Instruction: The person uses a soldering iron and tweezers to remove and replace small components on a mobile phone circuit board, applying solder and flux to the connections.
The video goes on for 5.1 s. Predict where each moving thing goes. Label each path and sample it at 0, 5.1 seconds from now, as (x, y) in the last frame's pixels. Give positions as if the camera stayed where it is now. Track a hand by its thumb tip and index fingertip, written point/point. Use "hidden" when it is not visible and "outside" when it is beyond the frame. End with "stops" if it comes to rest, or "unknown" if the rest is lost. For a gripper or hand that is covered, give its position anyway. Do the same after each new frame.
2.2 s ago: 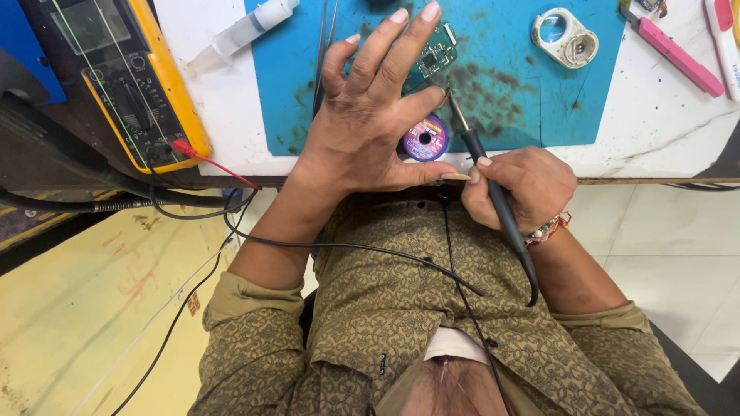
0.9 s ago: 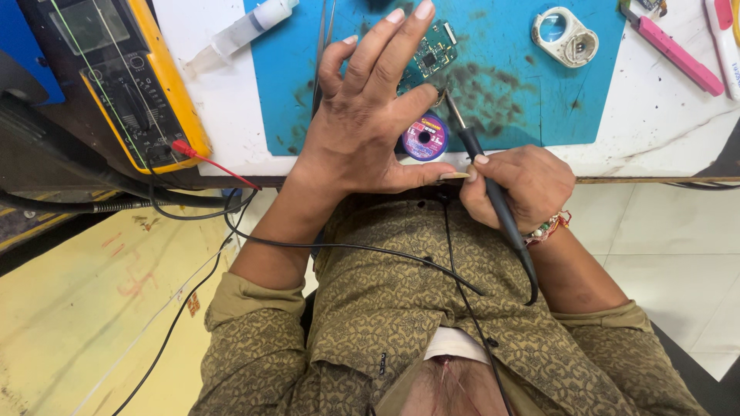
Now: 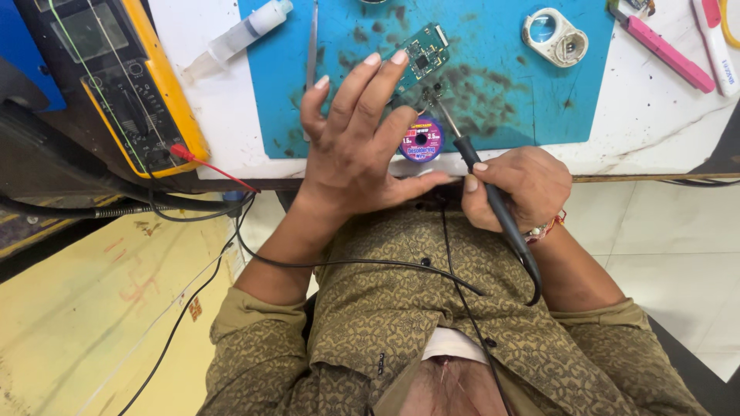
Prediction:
left hand: (446, 170)/(405, 120) (353, 100)/(334, 67)
right hand: (474, 168)/(482, 168) (462, 115)/(469, 110)

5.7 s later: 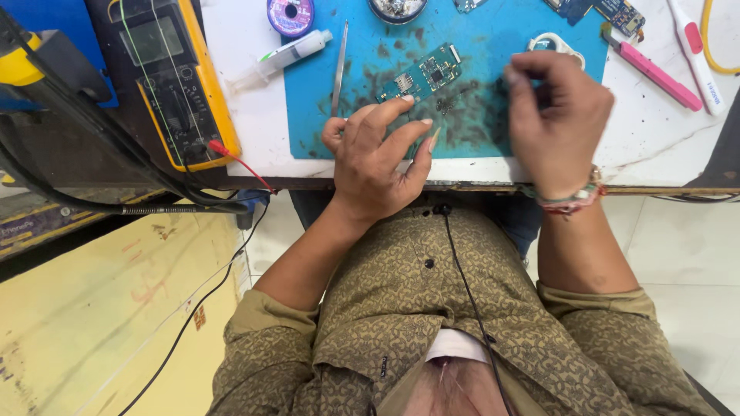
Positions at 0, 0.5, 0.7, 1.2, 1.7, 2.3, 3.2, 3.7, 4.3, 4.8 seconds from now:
left hand: (429, 142)/(426, 126) (434, 144)/(429, 129) (433, 145)/(429, 130) (384, 89)/(441, 48) (317, 84)/(474, 1) (346, 107)/(460, 23) (398, 128)/(415, 104) (428, 124)/(429, 112) (441, 120)/(437, 115) (443, 117)/(440, 113)
right hand: (516, 71)/(519, 67) (510, 89)/(512, 83) (509, 85)/(511, 78) (425, 153)/(427, 148) (456, 180)/(467, 174) (416, 213)/(420, 159) (510, 77)/(502, 61) (492, 84)/(515, 53) (493, 83)/(514, 88) (510, 70)/(516, 58)

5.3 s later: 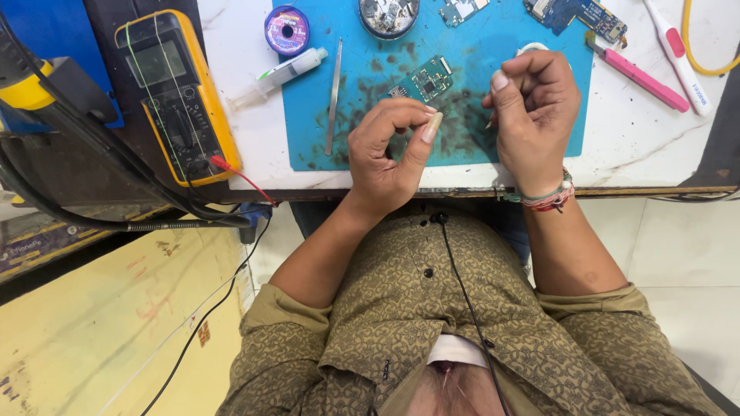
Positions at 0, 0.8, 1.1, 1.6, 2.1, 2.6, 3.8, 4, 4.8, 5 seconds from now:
left hand: (432, 125)/(428, 121) (433, 125)/(429, 120) (434, 126)/(430, 122) (433, 126)/(429, 121) (434, 121)/(428, 112) (425, 117)/(415, 89) (434, 118)/(416, 78) (435, 119)/(417, 78) stops
right hand: (499, 74)/(509, 73) (501, 73)/(510, 50) (488, 80)/(492, 65) (490, 79)/(492, 68) (485, 81)/(486, 78) (489, 75)/(489, 80) (494, 70)/(490, 71) (501, 68)/(497, 82) (490, 76)/(491, 69) (493, 76)/(491, 79)

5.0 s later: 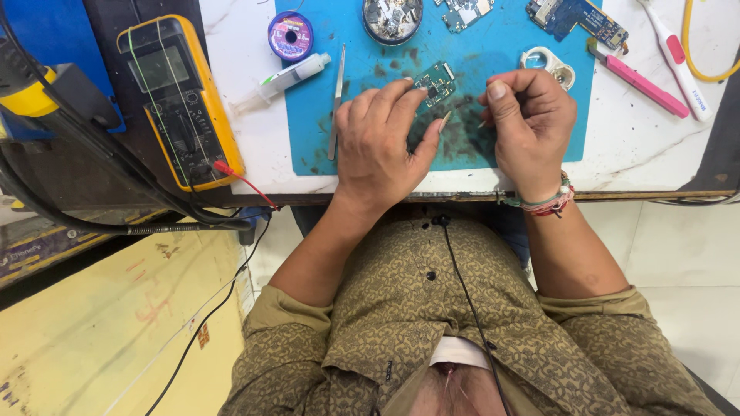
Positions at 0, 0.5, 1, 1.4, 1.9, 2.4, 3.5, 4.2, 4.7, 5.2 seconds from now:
tiny black chip: hidden hidden (519, 64) (494, 84) (459, 111) (421, 141) hidden (421, 138) (427, 149) hidden
left hand: (439, 126)/(421, 90) (437, 124)/(421, 88) (439, 125)/(422, 88) (436, 130)/(425, 85) (364, 99)/(460, 57) (309, 103)/(452, 43) (311, 122)/(445, 51) (294, 110)/(441, 23) (300, 119)/(448, 36) (307, 149)/(411, 78)
right hand: (495, 82)/(493, 84) (523, 65)/(504, 94) (565, 49)/(521, 58) (467, 105)/(465, 102) (428, 160)/(423, 146) (448, 145)/(450, 133) (397, 232)/(415, 168) (450, 167)/(446, 155) (448, 163)/(446, 150) (448, 147)/(456, 141)

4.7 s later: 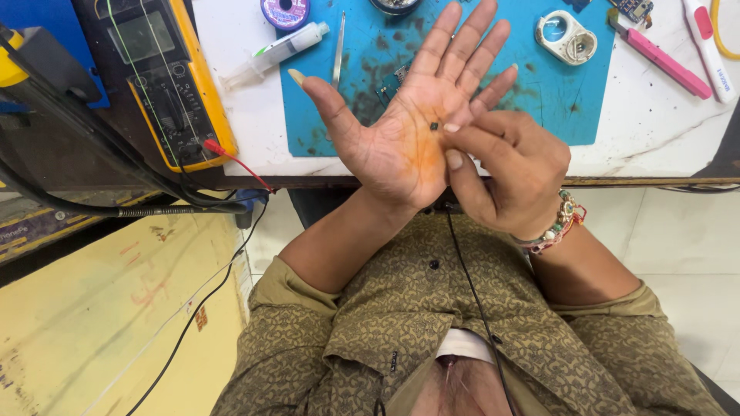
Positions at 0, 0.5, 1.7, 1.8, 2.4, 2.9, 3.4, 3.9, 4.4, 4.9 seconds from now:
tiny black chip: (434, 126) hidden (476, 44) (476, 44) hidden hidden hidden hidden hidden hidden
white magnifying loupe: (565, 37) (565, 37) (565, 29) (568, 30) (495, 39) (500, 38) (501, 39) stops
left hand: (297, 92)/outside (304, 125)/(419, 47) (406, 113)/(386, 81) (424, 117)/(408, 84) (452, 106)/(456, 42) stops
right hand: (456, 142)/(454, 127) (456, 125)/(465, 118) (565, 75)/(582, 39) (569, 74)/(584, 38) (485, 79)/(515, 52) (483, 80)/(518, 58) (480, 81)/(517, 60) (480, 82)/(517, 60) (485, 82)/(520, 56) (484, 80)/(520, 55)

